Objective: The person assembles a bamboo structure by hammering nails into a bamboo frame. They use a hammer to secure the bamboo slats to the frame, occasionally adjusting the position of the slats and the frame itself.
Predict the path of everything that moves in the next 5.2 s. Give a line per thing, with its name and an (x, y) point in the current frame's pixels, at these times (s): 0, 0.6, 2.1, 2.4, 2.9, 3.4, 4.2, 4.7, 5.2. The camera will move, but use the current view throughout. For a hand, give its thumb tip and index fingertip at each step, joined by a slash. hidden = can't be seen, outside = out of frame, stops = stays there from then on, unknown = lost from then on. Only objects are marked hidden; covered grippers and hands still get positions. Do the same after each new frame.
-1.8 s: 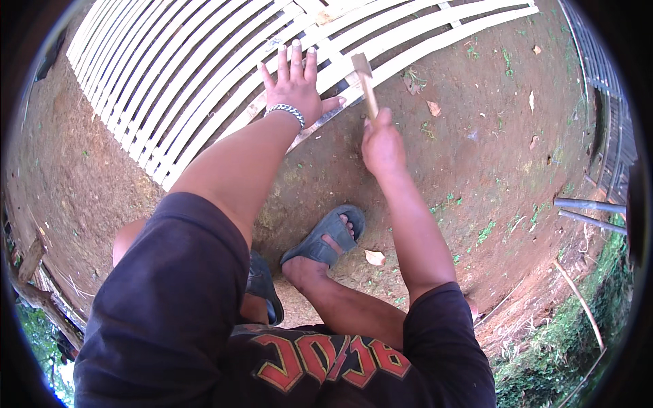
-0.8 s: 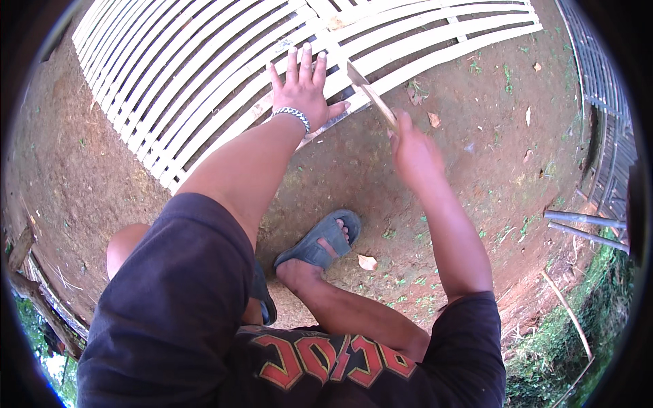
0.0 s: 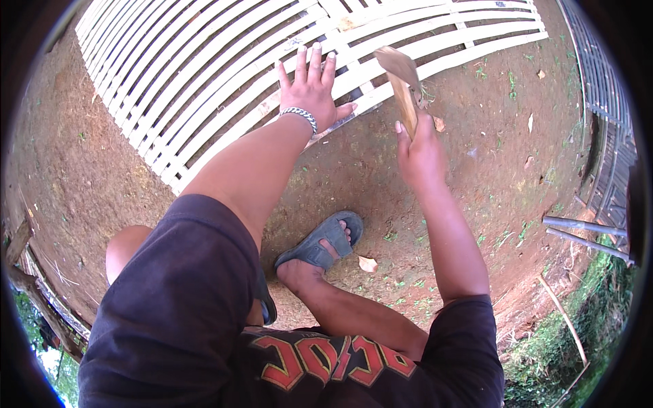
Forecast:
hatchet-style hammer with wooden handle: (402, 90) (399, 70) (439, 35) (402, 53) (492, 58) (377, 75) (372, 51) (421, 14) (396, 71)
right hand: (399, 131)/(409, 125) (393, 107)/(407, 95) (405, 83)/(416, 75) (400, 94)/(412, 89) (424, 86)/(437, 81) (388, 114)/(400, 106) (387, 89)/(396, 83) (407, 76)/(419, 65) (383, 119)/(395, 107)

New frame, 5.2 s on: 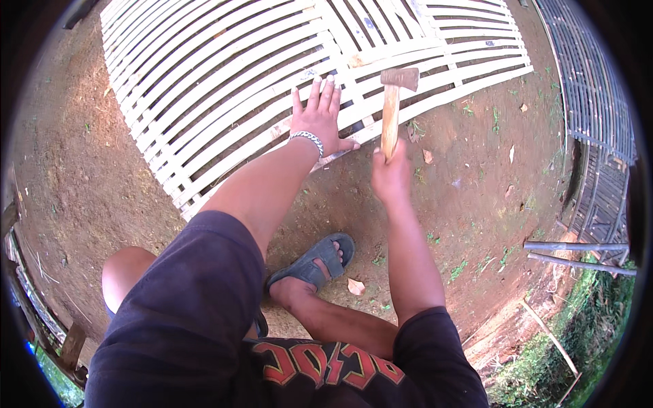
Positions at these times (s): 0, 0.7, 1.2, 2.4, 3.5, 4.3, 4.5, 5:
hatchet-style hammer with wooden handle: (392, 107) (365, 78) (364, 57) (390, 38) (382, 84) (394, 43) (373, 56) (387, 38)
left hand: (356, 144)/(333, 85) (347, 128)/(326, 75) (348, 131)/(327, 79) unknown
right hand: (377, 150)/(389, 140) (376, 120)/(386, 109) (391, 101)/(396, 91) (398, 91)/(409, 84) (374, 136)/(387, 116) (367, 96)/(379, 82) (372, 100)/(382, 88) (370, 96)/(384, 81)

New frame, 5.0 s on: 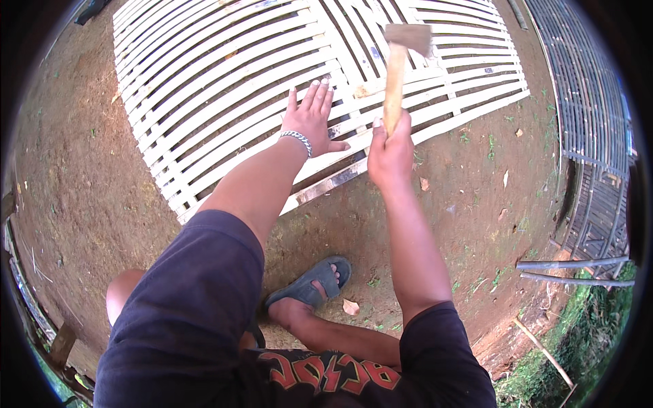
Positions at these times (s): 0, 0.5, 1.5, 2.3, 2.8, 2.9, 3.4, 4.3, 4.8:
hatchet-style hammer with wooden handle: (397, 71) (424, 149) (392, 51) (372, 56) (366, 72) (373, 63) (381, 70) (369, 67) (402, 61)
right hand: (377, 128)/(391, 114) (413, 194)/(423, 186) (385, 111)/(398, 85) (359, 102)/(372, 90) (367, 115)/(377, 107) (372, 110)/(383, 102) (376, 120)/(389, 110) (400, 115)/(404, 100) (383, 115)/(394, 101)

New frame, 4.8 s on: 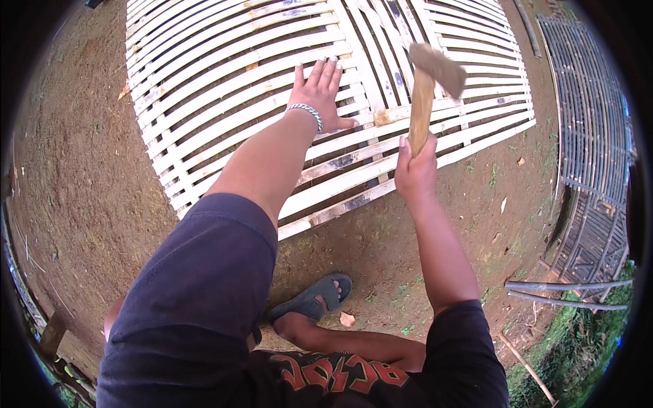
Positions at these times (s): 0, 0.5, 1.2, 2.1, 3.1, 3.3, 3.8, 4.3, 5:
hatchet-style hammer with wooden handle: (424, 94) (411, 87) (451, 40) (380, 103) (432, 67) (398, 95) (384, 86) (451, 42) (452, 28)
right hand: (399, 146)/(411, 132) (391, 140)/(403, 131) (428, 102)/(437, 95) (385, 147)/(395, 141) (403, 128)/(416, 122) (389, 149)/(398, 142) (375, 140)/(389, 129) (405, 96)/(420, 86) (414, 86)/(426, 75)

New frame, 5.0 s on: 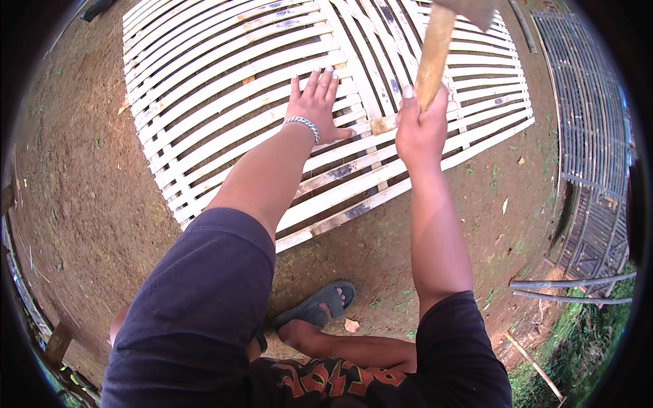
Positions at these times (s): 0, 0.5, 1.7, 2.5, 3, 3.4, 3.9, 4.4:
hatchet-style hammer with wooden handle: (439, 41) (423, 211) (414, 271) stops
slatted bamboo panel: (320, 73) (320, 73) (316, 79) (306, 89) (310, 85) (312, 81) (316, 84) (316, 92)
dark flat metal bar: hidden hidden hidden (339, 158) (340, 166) (340, 165) (343, 167) (347, 170)
right hand: (407, 95)/(419, 82) (411, 245)/(423, 230) (363, 191)/(366, 183) (347, 165)/(359, 159) (322, 111)/(330, 104) (322, 116)/(330, 109) (325, 121)/(334, 114) (341, 186)/(354, 176)

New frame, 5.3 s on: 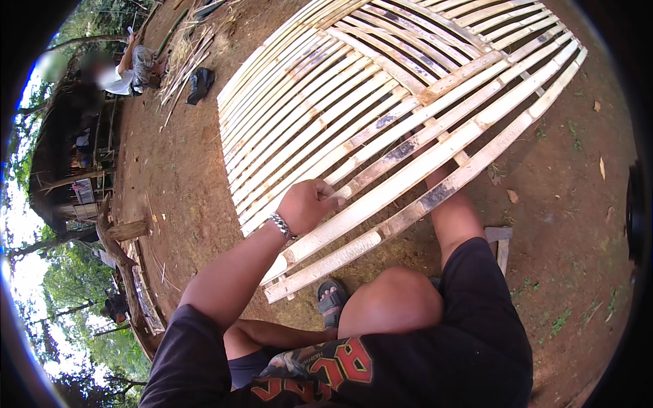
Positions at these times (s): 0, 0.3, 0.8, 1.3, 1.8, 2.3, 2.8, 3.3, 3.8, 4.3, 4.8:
hatchet-style hammer with wooden handle: (502, 248) (502, 248) (502, 248) (502, 248) (502, 248) (502, 248) (516, 256) (515, 269) (379, 115) (339, 28) (307, 7)
left hand: (344, 203)/(327, 206) (347, 203)/(331, 206) (354, 204)/(341, 210) (356, 205)/(345, 208) (361, 204)/(350, 206) (360, 206)/(349, 205) (352, 200)/(340, 191) (349, 83)/(323, 62) (374, 71)/(341, 47) (373, 71)/(340, 47) unknown
right hand: (414, 150)/(422, 136) (417, 152)/(425, 137) (432, 223)/(445, 200) (453, 197)/(456, 183) (455, 183)/(459, 180) (451, 186)/(456, 183) (496, 286)/(517, 267) (507, 304)/(524, 293) (413, 178)/(423, 175) (381, 79)/(397, 73) (364, 53)/(381, 42)

